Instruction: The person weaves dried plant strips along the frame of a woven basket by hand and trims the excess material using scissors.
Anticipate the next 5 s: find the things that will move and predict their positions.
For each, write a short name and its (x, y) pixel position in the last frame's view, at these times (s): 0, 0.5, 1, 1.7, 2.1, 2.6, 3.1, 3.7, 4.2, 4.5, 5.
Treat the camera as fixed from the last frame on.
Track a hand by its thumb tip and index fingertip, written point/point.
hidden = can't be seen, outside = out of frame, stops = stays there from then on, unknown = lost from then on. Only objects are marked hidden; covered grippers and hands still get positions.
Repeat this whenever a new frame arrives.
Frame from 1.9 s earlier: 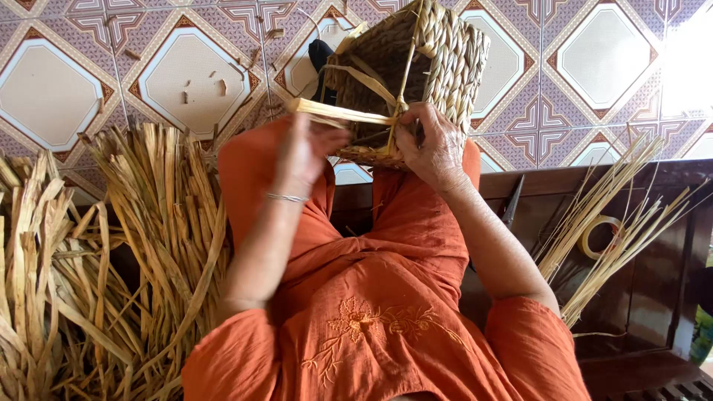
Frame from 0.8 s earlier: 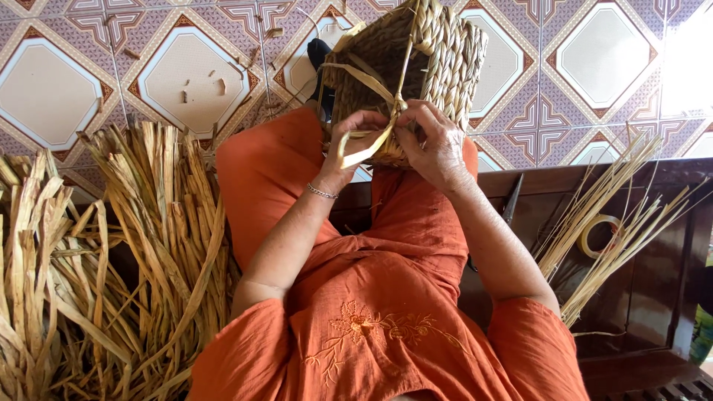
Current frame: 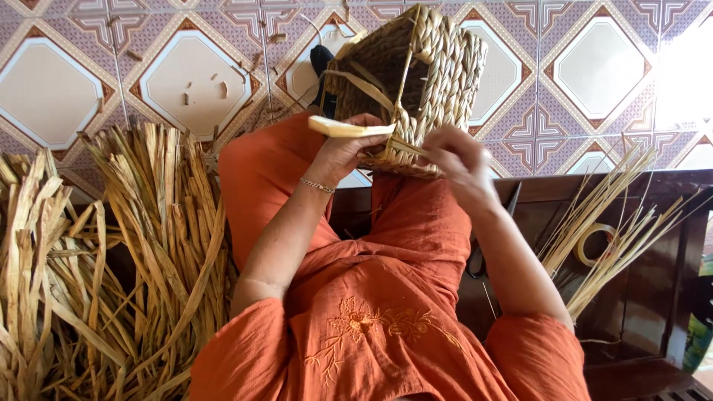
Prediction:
long dried plant strip: (348, 130) (539, 230) (446, 212) (435, 210) (330, 171) (241, 106) (247, 108) (254, 99) (357, 160) (356, 159) (350, 164)
left hand: (383, 135)/(380, 126) (386, 142)/(388, 128) (391, 141)/(388, 121) (393, 144)/(390, 124) (366, 137)/(369, 125) (222, 99)/(223, 96) (189, 89)/(121, 85) (255, 93)/(276, 101) (381, 145)/(384, 137) (387, 140)/(389, 137) (384, 136)/(389, 129)
right hand: (434, 150)/(426, 150) (676, 292)/(671, 298) (430, 172)/(436, 168) (422, 156)/(414, 163) (401, 122)/(407, 99) (397, 144)/(408, 115) (401, 146)/(410, 132) (395, 146)/(405, 139) (397, 146)/(408, 137) (400, 145)/(408, 136) (397, 150)/(402, 139)

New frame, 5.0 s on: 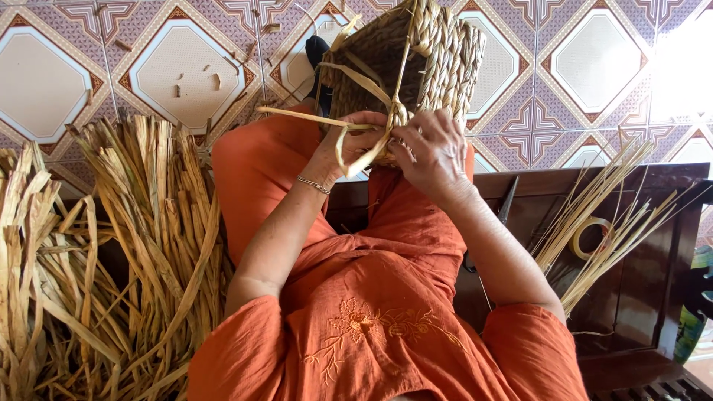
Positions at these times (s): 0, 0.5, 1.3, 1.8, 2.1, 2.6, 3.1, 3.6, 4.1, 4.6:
woven rectangular basket: (404, 80) (400, 84) (406, 87) (401, 86) (401, 87) (399, 79) (402, 94) (399, 91) (403, 91) (408, 95)
long dried plant strip: (345, 159) (457, 181) (458, 213) (430, 232) (394, 233) (318, 122) (307, 97) (284, 6) (250, 8) (463, 41)
left hand: (381, 131)/(385, 123) (372, 139)/(371, 128) (391, 153)/(385, 146) (388, 155)/(381, 140) (380, 156)/(377, 142) (369, 123)/(380, 101) (344, 61)/(366, 62) outside outside (439, 73)/(438, 71)
right hand: (394, 145)/(399, 133) (550, 216)/(547, 223) (515, 166)/(491, 187) (405, 173)/(413, 181) (393, 190)/(399, 203) (391, 147)/(409, 86) (434, 111)/(453, 66) (439, 95)/(451, 64) (442, 97)/(459, 64) (443, 91)/(475, 69)

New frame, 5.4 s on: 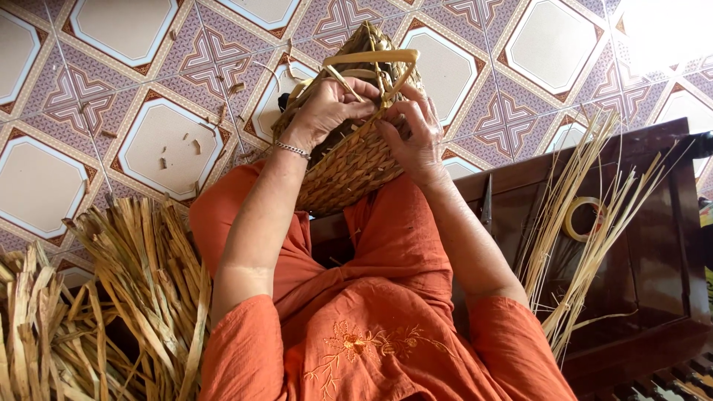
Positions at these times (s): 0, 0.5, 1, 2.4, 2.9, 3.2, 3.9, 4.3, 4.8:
long dried plant strip: (379, 57) (415, 83) (419, 205) (309, 108) (285, 50) (276, 48) (366, 125) (363, 106) (389, 136)
left hand: (375, 108)/(374, 96) (379, 116)/(373, 89) (383, 122)/(382, 99) (339, 79)/(345, 81) outside (225, 25)/outside (366, 115)/(371, 106) (374, 110)/(375, 92) (375, 118)/(371, 88)
right hand: (381, 122)/(392, 116) (396, 138)/(403, 136) (457, 276)/(459, 281) (374, 125)/(384, 101) (383, 123)/(391, 104) (379, 123)/(390, 103) (378, 120)/(392, 121) (383, 125)/(388, 116) (404, 157)/(405, 154)

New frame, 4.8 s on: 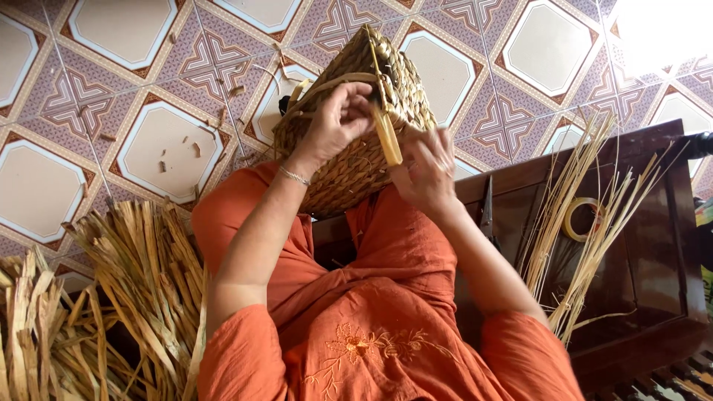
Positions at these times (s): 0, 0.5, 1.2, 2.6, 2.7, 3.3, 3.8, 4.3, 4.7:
woven rectangular basket: (354, 123) (355, 129) (351, 129) (369, 174) (368, 180) (395, 191) stops
long dried plant strip: (389, 139) (405, 213) (370, 216) (270, 185) (255, 194) (302, 112) (289, 113) (278, 115) (300, 114)
left hand: (375, 121)/(371, 92) (374, 126)/(379, 119) (362, 128)/(358, 122) (338, 134)/(361, 130) (331, 147)/(354, 143) (263, 103)/(257, 84) (215, 79)/(145, 45) (199, 87)/(192, 75) (207, 103)/(209, 91)
right hand: (404, 160)/(405, 156) (433, 277)/(435, 273) (367, 162)/(376, 168) (415, 139)/(428, 96) (417, 152)/(433, 110) (434, 172)/(458, 124) (429, 171)/(459, 126) (431, 170)/(463, 124) (431, 170)/(465, 122)

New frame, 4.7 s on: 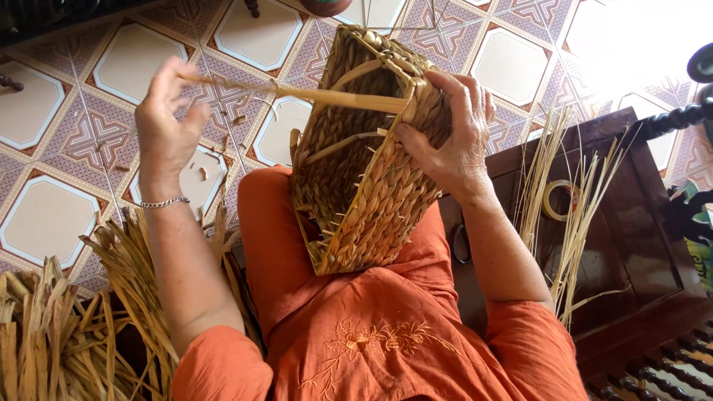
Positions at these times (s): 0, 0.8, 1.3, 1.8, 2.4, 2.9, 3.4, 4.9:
woven rectangular basket: (372, 150) (379, 153) (385, 151) (385, 151) (393, 153) (387, 156) (389, 156) (380, 149)
long dried plant strip: (278, 89) (323, 128) (335, 130) (393, 148) (449, 252) (426, 225) (427, 245) (293, 120)
left hand: (186, 76)/(188, 65) (387, 123)/(386, 105) (388, 128)/(391, 120) (387, 121)/(390, 114) (397, 129)/(397, 122) (399, 136)/(392, 137) (411, 157)/(396, 131) (239, 61)/(246, 66)
right hand: (406, 129)/(433, 73) (406, 133)/(436, 94) (406, 137)/(414, 128) (457, 188)/(460, 187) (512, 316)/(496, 289) (410, 183)/(418, 193) (408, 199)/(412, 209) (410, 145)/(422, 92)

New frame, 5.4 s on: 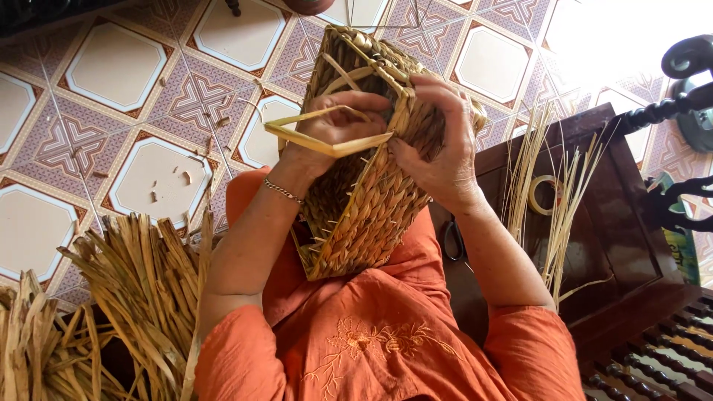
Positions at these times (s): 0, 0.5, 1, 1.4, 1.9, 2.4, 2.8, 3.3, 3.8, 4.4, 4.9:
long dried plant strip: (301, 137) (313, 148) (314, 142) (369, 145) (462, 206) (431, 204) (426, 214) (320, 181) (287, 106) (321, 123) (331, 152)
left hand: (379, 131)/(385, 107) (387, 131)/(394, 109) (381, 130)/(391, 107) (370, 121)/(376, 119) (376, 131)/(384, 127) (384, 151)/(382, 141) (388, 168)/(376, 127) (351, 128)/(360, 121) (236, 83)/(219, 70) (316, 111)/(327, 116) (377, 141)/(377, 129)
right hand: (400, 143)/(418, 95) (396, 146)/(408, 133) (392, 147)/(405, 134) (447, 185)/(452, 186) (512, 245)/(509, 240) (408, 178)/(414, 182) (411, 187)/(423, 197) (392, 131)/(403, 83) (388, 160)/(410, 81) (394, 147)/(427, 86) (394, 156)/(399, 148)

